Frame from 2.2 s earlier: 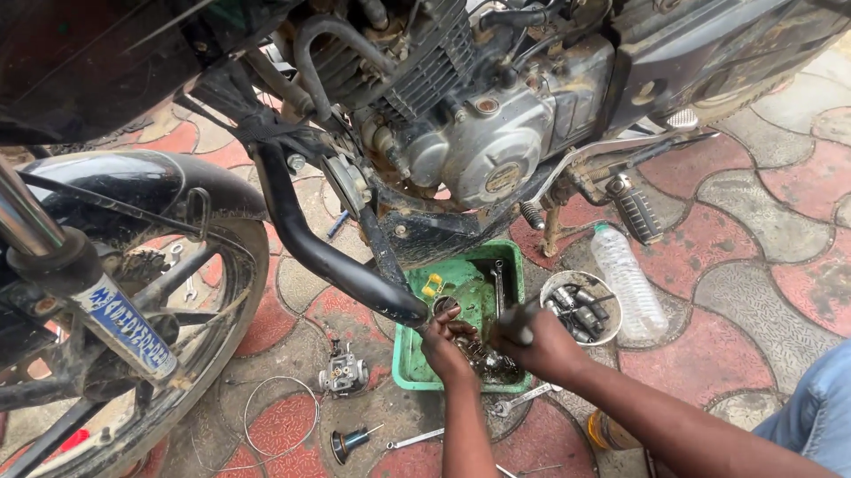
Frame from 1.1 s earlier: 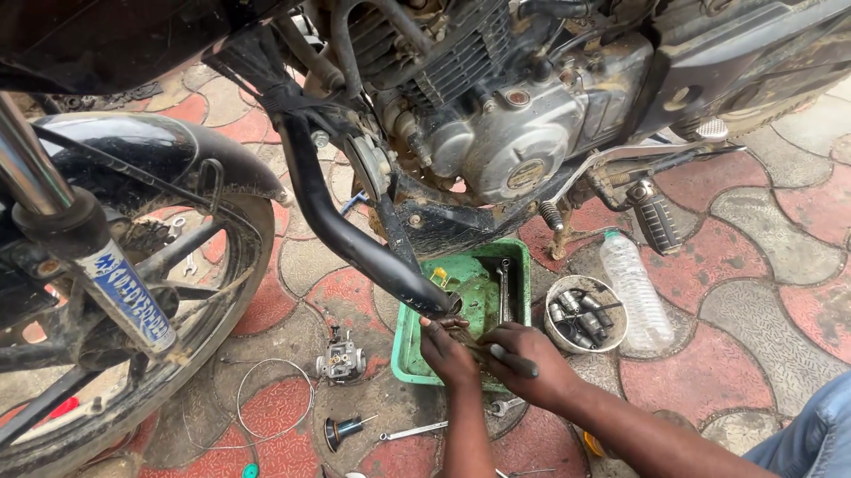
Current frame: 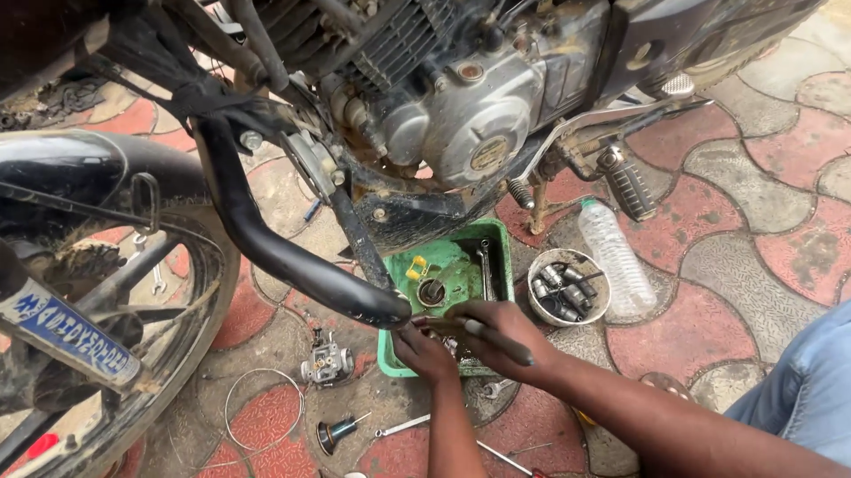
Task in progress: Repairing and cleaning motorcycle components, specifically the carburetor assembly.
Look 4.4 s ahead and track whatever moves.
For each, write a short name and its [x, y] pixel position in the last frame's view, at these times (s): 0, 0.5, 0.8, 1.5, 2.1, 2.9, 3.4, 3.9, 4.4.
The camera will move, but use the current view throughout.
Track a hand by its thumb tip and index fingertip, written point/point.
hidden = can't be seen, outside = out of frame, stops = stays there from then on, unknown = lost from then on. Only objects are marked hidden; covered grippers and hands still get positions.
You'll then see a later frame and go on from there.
metal carburetor float bowl: [432, 332] [422, 327] [407, 319] [384, 316] [397, 317] [428, 343] [433, 338] [435, 330] [444, 329]
black-handled paintbrush: [479, 333] [492, 335] [521, 319] [459, 379] stops
left hand: [401, 318]/[415, 311] [381, 323]/[393, 305] [373, 310]/[392, 294] [365, 311]/[360, 291] [347, 306]/[372, 281] [372, 324]/[407, 310] [381, 316]/[419, 306] stops
right hand: [464, 342]/[451, 326] [479, 339]/[471, 323] [504, 318]/[512, 294] outside/[521, 473] [511, 439]/[504, 430] [451, 352]/[458, 354] [459, 347]/[464, 348] [463, 339]/[468, 344] [465, 339]/[472, 338]

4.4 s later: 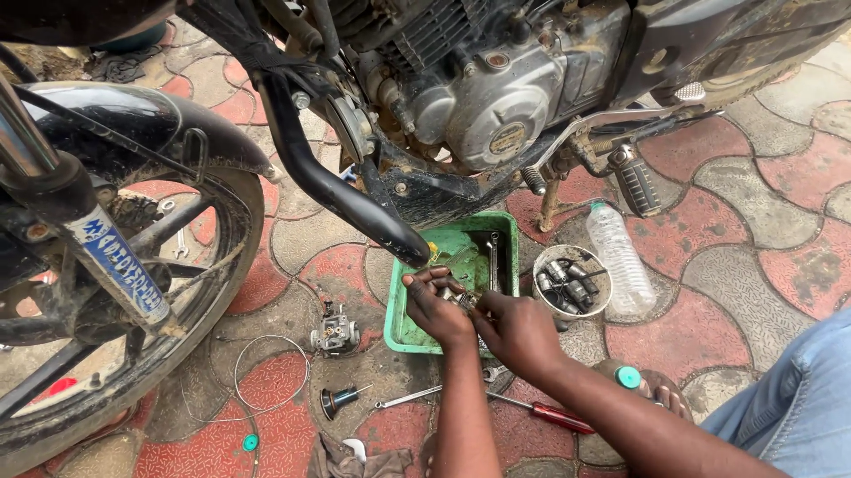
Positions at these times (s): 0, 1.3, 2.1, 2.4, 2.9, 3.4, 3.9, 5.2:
metal carburetor float bowl: [459, 299] [465, 297] [450, 310] [454, 308] [453, 301] [459, 303] [461, 311] [454, 319]
left hand: [406, 280]/[439, 274] [418, 275]/[450, 273] [390, 287]/[425, 278] [399, 279]/[434, 275] [398, 275]/[438, 272] [404, 274]/[441, 273] [401, 287]/[438, 282] [419, 271]/[448, 260]
right hand: [479, 307]/[485, 308] [482, 306]/[488, 307] [486, 307]/[488, 316] [482, 307]/[481, 318] [484, 301]/[487, 316] [486, 308]/[491, 321] [483, 316]/[490, 328] [480, 315]/[480, 315]

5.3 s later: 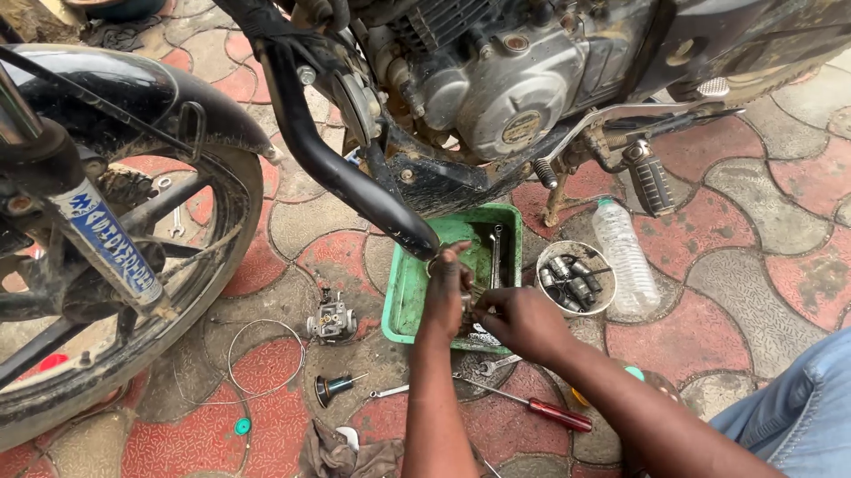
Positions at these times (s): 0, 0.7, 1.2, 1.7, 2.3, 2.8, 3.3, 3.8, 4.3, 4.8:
metal carburetor float bowl: [465, 305] [474, 300] [480, 297] [481, 307] [482, 318] [474, 322] [470, 303] [469, 300] [443, 314] [486, 290]
left hand: [442, 254]/[469, 245] [444, 252]/[469, 239] [454, 261]/[480, 259] [457, 263]/[479, 265] [456, 260]/[476, 265] [442, 258]/[469, 265] [463, 264]/[459, 272] [443, 251]/[472, 258] [454, 268]/[473, 274] [469, 225]/[490, 271]
right hand: [482, 315]/[482, 310] [492, 312]/[498, 311] [489, 324]/[500, 326] [490, 326]/[500, 327] [504, 323]/[511, 324] [506, 323]/[513, 326] [488, 297]/[484, 304] [478, 318]/[476, 309] [511, 279]/[511, 293] [515, 282]/[518, 280]

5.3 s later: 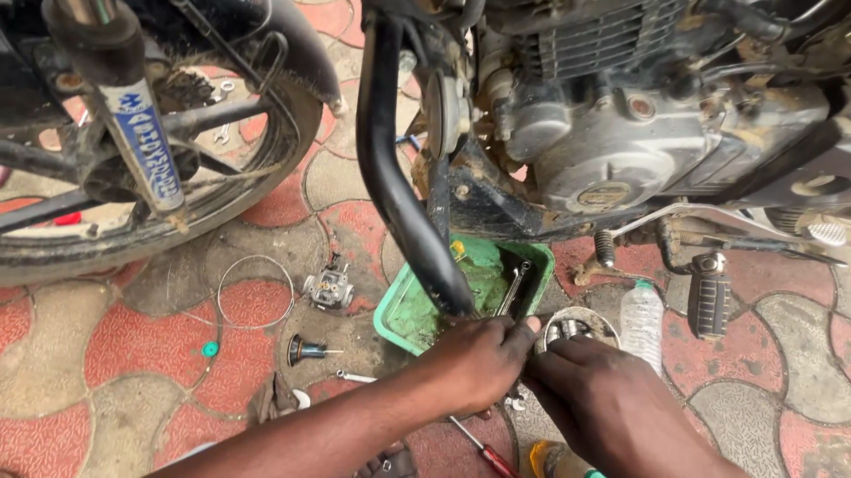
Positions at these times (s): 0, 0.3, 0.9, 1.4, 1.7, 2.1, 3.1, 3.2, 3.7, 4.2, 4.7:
metal carburetor float bowl: [516, 389] [508, 372] [488, 380] [496, 390] [497, 396] [490, 382] [488, 370] [494, 373] [487, 373] [493, 380] [498, 398]
left hand: [534, 319]/[513, 355] [519, 300]/[517, 332] [498, 311]/[498, 366] [514, 323]/[511, 358] [517, 339]/[508, 372] [509, 311]/[507, 364] [523, 325]/[554, 326] [526, 326]/[563, 325] [513, 312]/[552, 326] [523, 322]/[552, 331] [527, 322]/[549, 367]
right hand: [538, 395]/[525, 370] [565, 389]/[551, 367] [525, 414]/[505, 379] [531, 407]/[528, 388] [527, 414]/[515, 393] [538, 419]/[537, 402] [563, 396]/[567, 385] [550, 408]/[557, 397] [533, 428]/[529, 401] [531, 433]/[537, 421] [544, 427]/[534, 405]

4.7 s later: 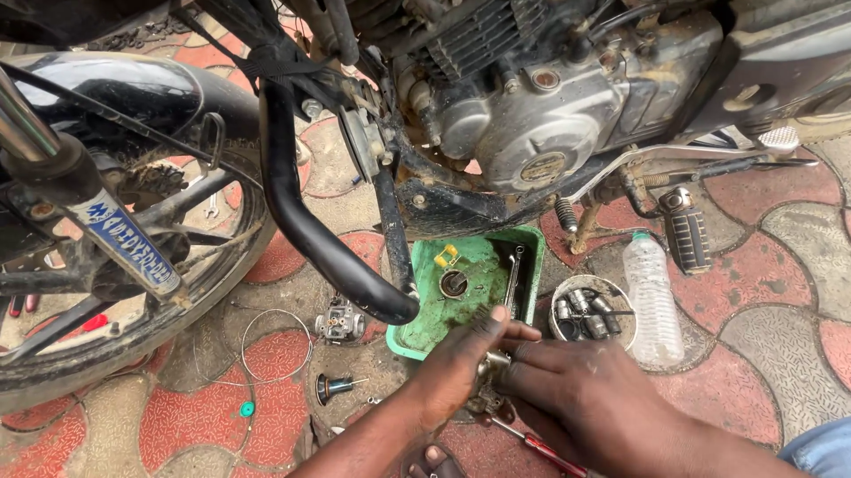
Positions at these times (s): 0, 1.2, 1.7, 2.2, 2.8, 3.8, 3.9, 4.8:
metal carburetor float bowl: [488, 382] [475, 357] [462, 356] [461, 357] [466, 360] [474, 351] [467, 347] [418, 332]
black-handled paintbrush: hidden [518, 342] [518, 342] [518, 342] [518, 342] [518, 342] [518, 342] [485, 379]
left hand: [493, 305]/[533, 341] [446, 318]/[477, 331] [442, 323]/[468, 319] [439, 313]/[470, 322] [421, 322]/[448, 309] [462, 302]/[478, 322] [465, 301]/[473, 318] [415, 302]/[418, 302]
right hand: [528, 398]/[513, 380] [515, 386]/[504, 364] [529, 368]/[526, 351] [538, 362]/[541, 348] [511, 412]/[508, 396] outside outside [495, 379]/[505, 369]

